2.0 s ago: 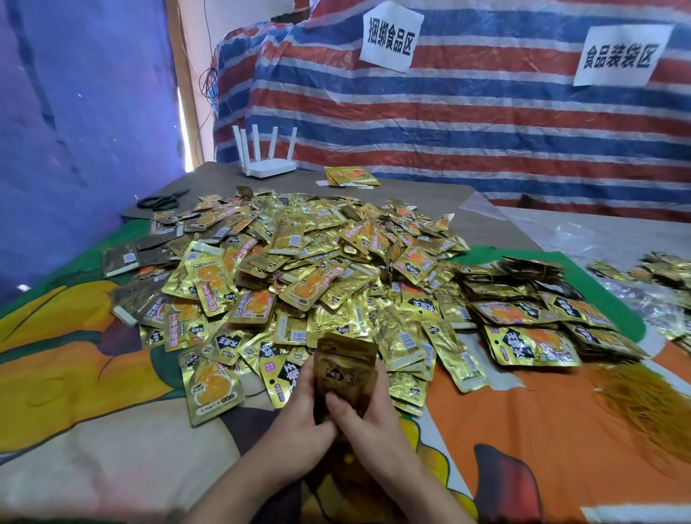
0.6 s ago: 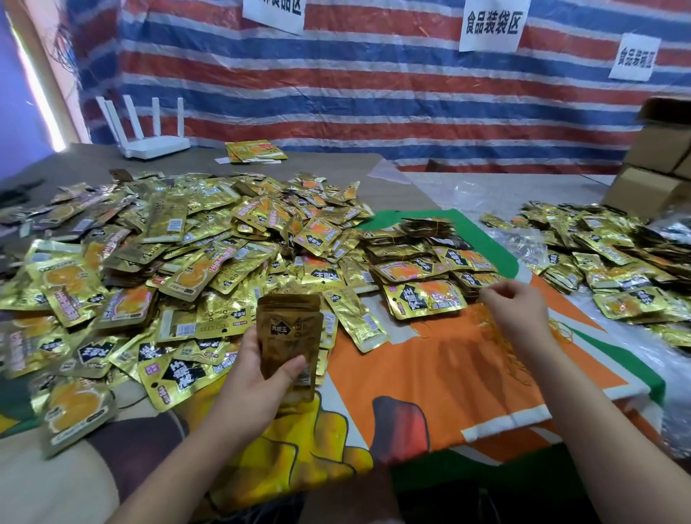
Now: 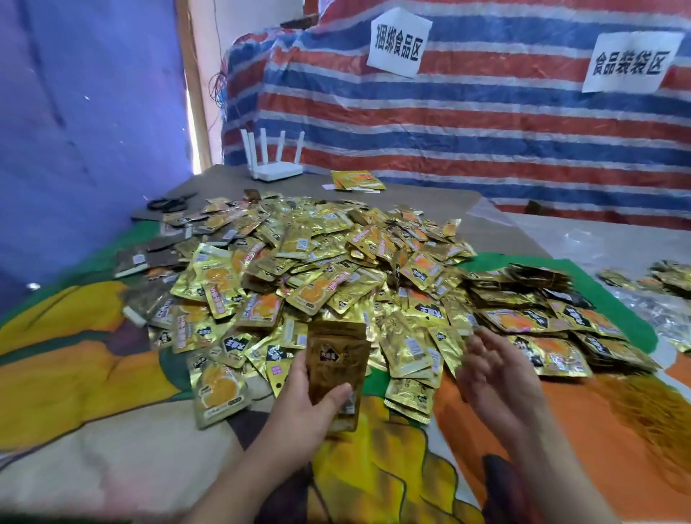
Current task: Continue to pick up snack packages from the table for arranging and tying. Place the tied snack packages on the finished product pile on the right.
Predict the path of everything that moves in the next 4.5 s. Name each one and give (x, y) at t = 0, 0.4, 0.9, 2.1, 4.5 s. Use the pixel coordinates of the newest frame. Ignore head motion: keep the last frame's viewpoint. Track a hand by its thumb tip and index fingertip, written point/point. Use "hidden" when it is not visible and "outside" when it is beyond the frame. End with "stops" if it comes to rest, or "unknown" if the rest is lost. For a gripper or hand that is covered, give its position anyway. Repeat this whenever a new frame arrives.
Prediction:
stack of gold snack packets: (336, 373) (335, 376) (308, 369) (354, 367) (488, 271)
yellow rubber band: (471, 359) (362, 321) (311, 365) (349, 365) hidden
left hand: (347, 382)/(324, 343) (347, 394)/(334, 356) (328, 370)/(313, 349) (364, 376)/(342, 352) (345, 345)/(337, 315)
right hand: (476, 331)/(478, 338) (363, 331)/(353, 301) (313, 374)/(319, 328) (349, 357)/(352, 346) (504, 276)/(513, 279)

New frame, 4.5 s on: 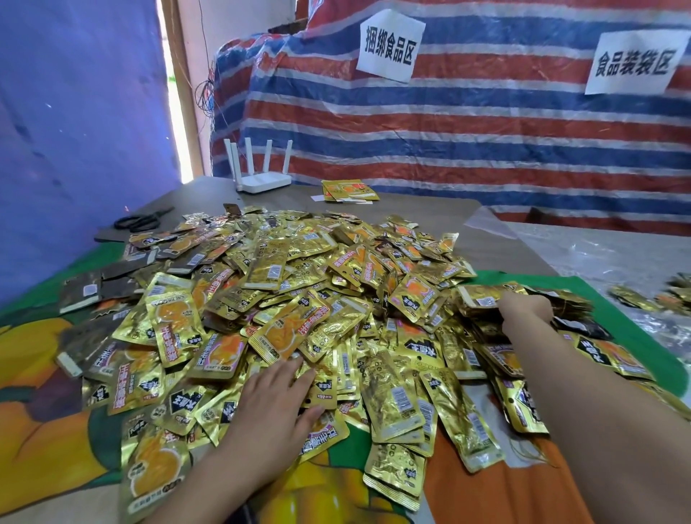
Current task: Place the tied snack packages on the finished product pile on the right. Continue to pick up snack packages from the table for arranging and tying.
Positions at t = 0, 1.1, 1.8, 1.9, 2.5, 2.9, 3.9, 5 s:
stack of gold snack packets: hidden hidden hidden hidden (347, 327) (311, 363) (369, 373) (336, 476)
left hand: (321, 398)/(314, 358) (321, 401)/(315, 359) (288, 352)/(280, 323) (292, 360)/(282, 320) (237, 344)/(212, 322) (227, 356)/(208, 348) (144, 408)/(147, 376) (130, 489)/(162, 467)
right hand: (509, 303)/(519, 307) (459, 284)/(481, 290) (331, 328)/(315, 303) (333, 327)/(310, 307) (347, 336)/(344, 336) (321, 370)/(322, 366) (358, 358)/(351, 341) (355, 458)/(343, 451)

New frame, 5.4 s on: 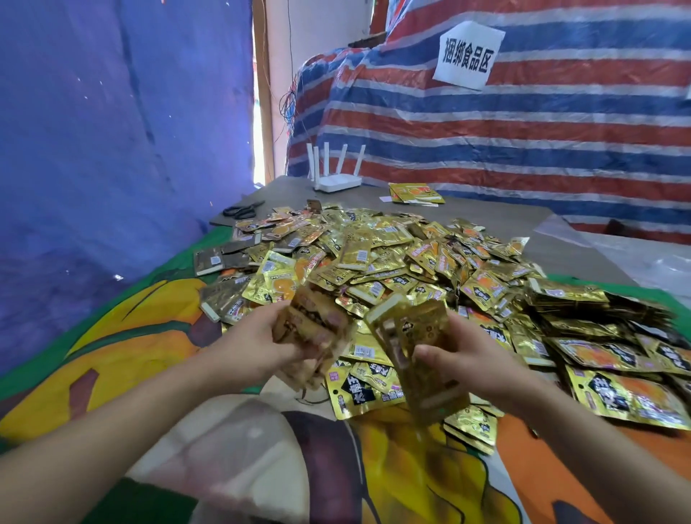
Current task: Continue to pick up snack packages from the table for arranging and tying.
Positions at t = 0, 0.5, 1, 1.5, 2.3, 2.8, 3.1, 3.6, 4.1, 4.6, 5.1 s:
stack of gold snack packets: (421, 357) (385, 345) (396, 384) (395, 390) (396, 392) (392, 390) (392, 390) (395, 390) (409, 412) (404, 417) (364, 375)
yellow rubber band: hidden hidden hidden hidden hidden (593, 436) (621, 426) (539, 397) (395, 380) (399, 394) (370, 383)
left hand: (317, 355)/(323, 331) (383, 349)/(366, 315) (394, 425)/(383, 371) (393, 417)/(385, 379) (410, 415)/(395, 380) (405, 416)/(391, 384) (404, 417)/(388, 386) (404, 414)/(387, 381) (414, 429)/(423, 389) (418, 424)/(408, 393) (374, 384)/(367, 362)
right hand: (414, 349)/(409, 324) (404, 328)/(402, 316) (376, 411)/(393, 372) (382, 403)/(395, 375) (479, 386)/(482, 383) (588, 431)/(593, 432) (616, 412)/(620, 417) (538, 391)/(528, 366) (395, 399)/(410, 381) (404, 416)/(409, 366) (379, 408)/(399, 381)

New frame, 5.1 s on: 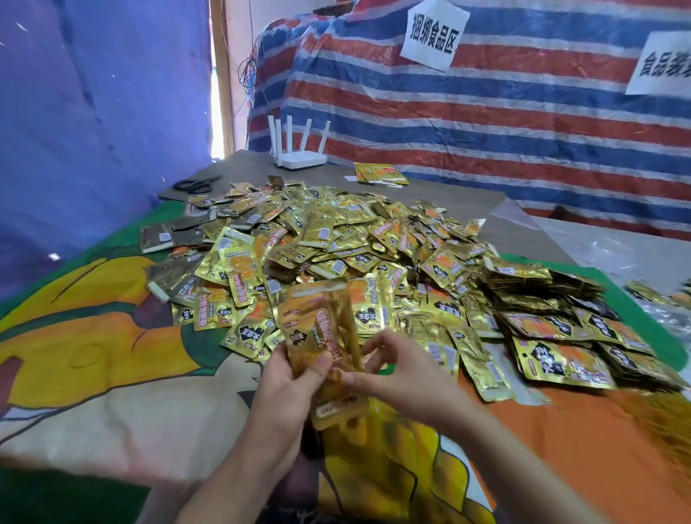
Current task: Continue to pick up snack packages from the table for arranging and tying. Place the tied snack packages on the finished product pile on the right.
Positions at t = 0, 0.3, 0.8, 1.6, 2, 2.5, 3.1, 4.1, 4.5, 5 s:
stack of gold snack packets: (323, 351) (342, 375) (382, 371) (536, 293) (598, 289) (586, 296) (603, 306) stops
yellow rubber band: (329, 359) (345, 366) (385, 364) hidden hidden hidden hidden hidden hidden hidden
small bunch of yellow rubber bands: hidden hidden hidden hidden hidden hidden hidden (628, 406) (493, 430) (486, 426)
left hand: (333, 359)/(326, 338) (349, 383)/(336, 358) (379, 356)/(370, 336) (417, 321)/(400, 310) (391, 342)/(381, 310) (386, 345)/(378, 314) (389, 342)/(380, 310) (387, 347)/(372, 317) (381, 349)/(370, 319) (370, 352)/(361, 329)
right hand: (337, 383)/(358, 356) (367, 354)/(376, 345) (394, 341)/(389, 341) (554, 283)/(547, 295) (610, 284)/(612, 298) (594, 288)/(613, 303) (645, 330)/(639, 336) (602, 378)/(603, 382) (483, 429)/(482, 415) (500, 415)/(491, 406)

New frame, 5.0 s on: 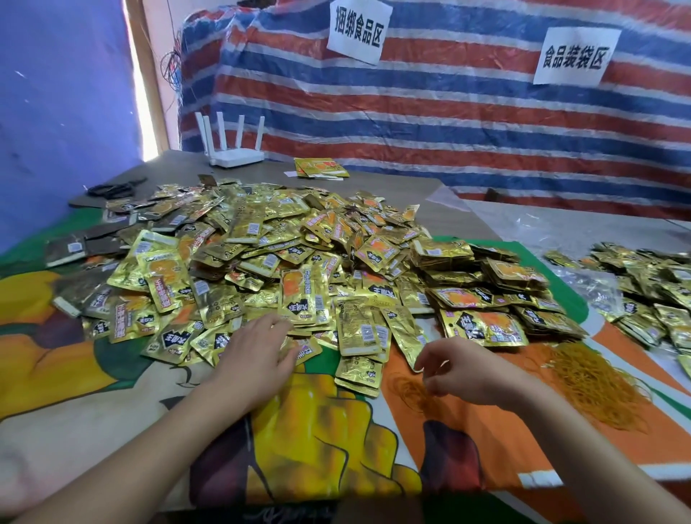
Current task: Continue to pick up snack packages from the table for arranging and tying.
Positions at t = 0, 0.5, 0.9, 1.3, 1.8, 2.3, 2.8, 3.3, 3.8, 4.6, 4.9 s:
stack of gold snack packets: hidden hidden hidden (312, 301) (343, 283) (316, 293) (364, 265) (371, 301) (356, 316) (294, 318) (296, 366)
left hand: (301, 341)/(293, 320) (296, 304)/(283, 297) (308, 295)/(273, 275) (227, 279)/(220, 273) (213, 290)/(192, 285) (202, 297)/(186, 290) (179, 298)/(180, 298) (264, 297)/(262, 289) (268, 320)/(276, 307) (291, 322)/(279, 292) (294, 381)/(276, 331)
right hand: (426, 383)/(417, 375) (360, 320)/(358, 325) (341, 295)/(332, 297) (300, 291)/(316, 291) (334, 276)/(344, 278) (312, 285)/(314, 283) (364, 253)/(357, 256) (360, 290)/(363, 292) (353, 306)/(359, 298) (309, 290)/(306, 274) (277, 372)/(294, 340)

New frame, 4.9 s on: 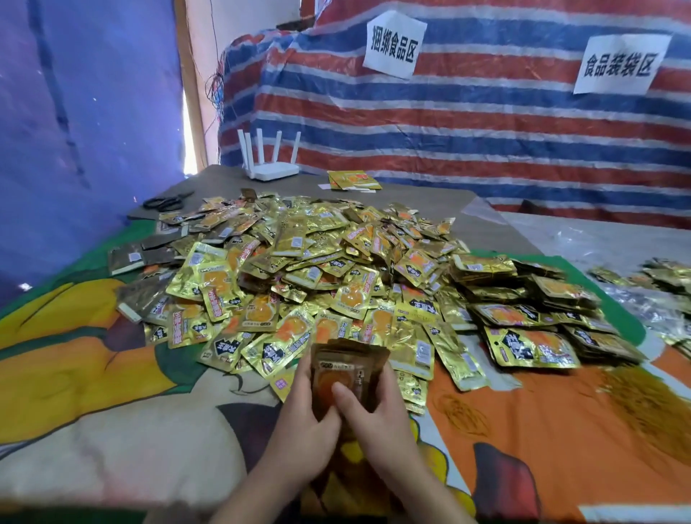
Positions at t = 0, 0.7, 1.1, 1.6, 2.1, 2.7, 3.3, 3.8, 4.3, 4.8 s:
stack of gold snack packets: (347, 380) (347, 390) (344, 395) (346, 395) (347, 396) (349, 396) (342, 408) (324, 384) (359, 395) (430, 345)
yellow rubber band: hidden hidden hidden hidden (476, 396) (469, 387) (323, 387) (323, 388) (358, 389) hidden
left hand: (344, 395)/(326, 345) (342, 399)/(331, 362) (354, 412)/(336, 367) (353, 414)/(341, 375) (355, 415)/(343, 375) (357, 414)/(344, 376) (351, 414)/(341, 383) (335, 390)/(323, 369) (369, 403)/(362, 368) (402, 315)/(400, 327)
right hand: (331, 386)/(346, 355) (336, 389)/(332, 347) (446, 392)/(450, 401) (448, 414)/(460, 419) (475, 387)/(475, 396) (482, 394)/(469, 369) (322, 401)/(324, 368) (360, 377)/(362, 366) (364, 381)/(366, 361) (436, 331)/(441, 340)

